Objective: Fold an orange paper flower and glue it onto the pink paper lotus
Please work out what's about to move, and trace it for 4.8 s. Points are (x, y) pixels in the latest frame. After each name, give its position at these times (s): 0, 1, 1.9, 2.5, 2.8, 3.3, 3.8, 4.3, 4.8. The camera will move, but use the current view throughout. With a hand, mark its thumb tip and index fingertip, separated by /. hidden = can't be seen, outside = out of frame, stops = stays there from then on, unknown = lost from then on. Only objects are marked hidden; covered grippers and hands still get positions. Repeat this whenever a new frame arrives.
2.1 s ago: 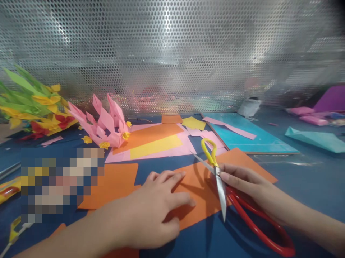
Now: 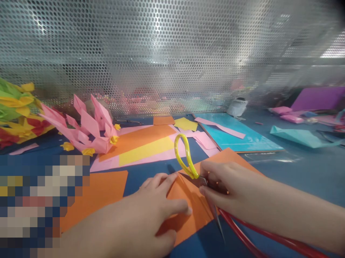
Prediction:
left hand: (164, 235)/(182, 228) (171, 227)/(190, 213) (189, 220)/(186, 192) (192, 222)/(187, 190) (193, 220)/(187, 189) (192, 222)/(186, 187) (194, 221)/(187, 187) (192, 220)/(185, 185) (191, 219)/(187, 186)
right hand: (205, 187)/(213, 192) (201, 186)/(210, 189) (200, 188)/(196, 181) (197, 186)/(190, 172) (195, 180)/(195, 182) (197, 184)/(195, 188) (198, 183)/(208, 190) (198, 185)/(198, 191) (199, 186)/(200, 192)

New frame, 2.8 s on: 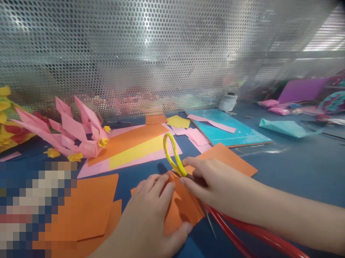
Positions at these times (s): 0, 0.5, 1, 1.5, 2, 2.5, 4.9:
scissors with yellow and red handles: (190, 180) (191, 179) (193, 178) (191, 180) (191, 179) (191, 178) (192, 187)
right hand: (186, 179)/(187, 181) (188, 182)/(186, 187) (189, 182)/(198, 188) (189, 184)/(188, 190) (189, 185)/(190, 191) (189, 183)/(184, 189) (185, 192)/(193, 197)

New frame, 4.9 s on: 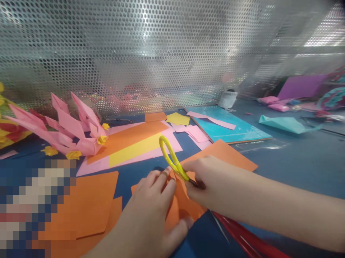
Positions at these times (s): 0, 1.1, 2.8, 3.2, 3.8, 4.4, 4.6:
scissors with yellow and red handles: (193, 183) (196, 188) hidden hidden (208, 207) (219, 219) (224, 226)
long orange paper sheet: (185, 193) (187, 193) (205, 165) (204, 168) (205, 170) (205, 176) (205, 176)
left hand: (184, 212)/(182, 187) (187, 217)/(180, 191) (188, 220)/(181, 188) stops
right hand: (185, 188)/(194, 194) (193, 192)/(199, 199) unknown

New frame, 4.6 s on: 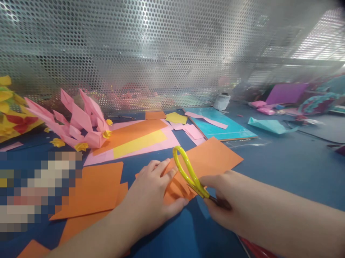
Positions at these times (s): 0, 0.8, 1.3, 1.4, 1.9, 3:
scissors with yellow and red handles: (213, 200) (235, 225) (221, 161) (219, 150) (210, 155) (211, 156)
long orange paper sheet: (199, 165) (201, 167) (197, 173) (195, 171) (193, 171) (203, 164)
left hand: (184, 198)/(178, 173) (185, 197)/(177, 169) (183, 197)/(172, 162) (184, 197)/(171, 163) (184, 201)/(170, 164) (170, 214)/(179, 180)
right hand: (217, 202)/(219, 211) (231, 230)/(228, 240) unknown

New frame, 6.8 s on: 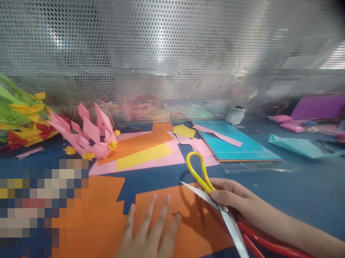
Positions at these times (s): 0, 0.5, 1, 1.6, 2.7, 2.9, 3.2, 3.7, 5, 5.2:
right hand: (206, 195)/(193, 191) (204, 197)/(193, 190) (205, 203)/(189, 188) (201, 192)/(184, 181) (205, 196)/(190, 188) (205, 195)/(190, 188) (204, 199)/(188, 185) (203, 202)/(186, 183) (201, 196)/(187, 184) (203, 202)/(187, 185)

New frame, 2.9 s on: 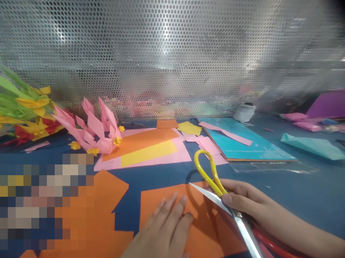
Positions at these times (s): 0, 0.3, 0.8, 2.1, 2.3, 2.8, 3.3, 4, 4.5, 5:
scissors with yellow and red handles: (236, 212) (236, 212) (237, 213) (237, 214) (236, 214) (235, 216) (233, 204) (217, 205) (210, 207) (207, 206)
long orange paper sheet: (203, 219) (203, 219) (203, 219) (203, 219) (203, 219) (203, 219) (201, 222) (200, 225) (196, 228) (195, 229)
left hand: (164, 239)/(189, 214) (163, 236)/(191, 221) (157, 251)/(192, 219) (164, 251)/(189, 216) (161, 250)/(187, 211) outside/(189, 226) (181, 254)/(185, 239) (176, 249)/(185, 234) (178, 250)/(187, 236) (178, 249)/(189, 218)
right hand: (216, 196)/(198, 188) (215, 201)/(196, 185) (214, 204)/(194, 183) (212, 197)/(194, 184) (215, 204)/(195, 185) (215, 198)/(199, 196) (213, 185)/(205, 189) (197, 197)/(206, 208) (195, 198)/(209, 209) (199, 204)/(210, 212)

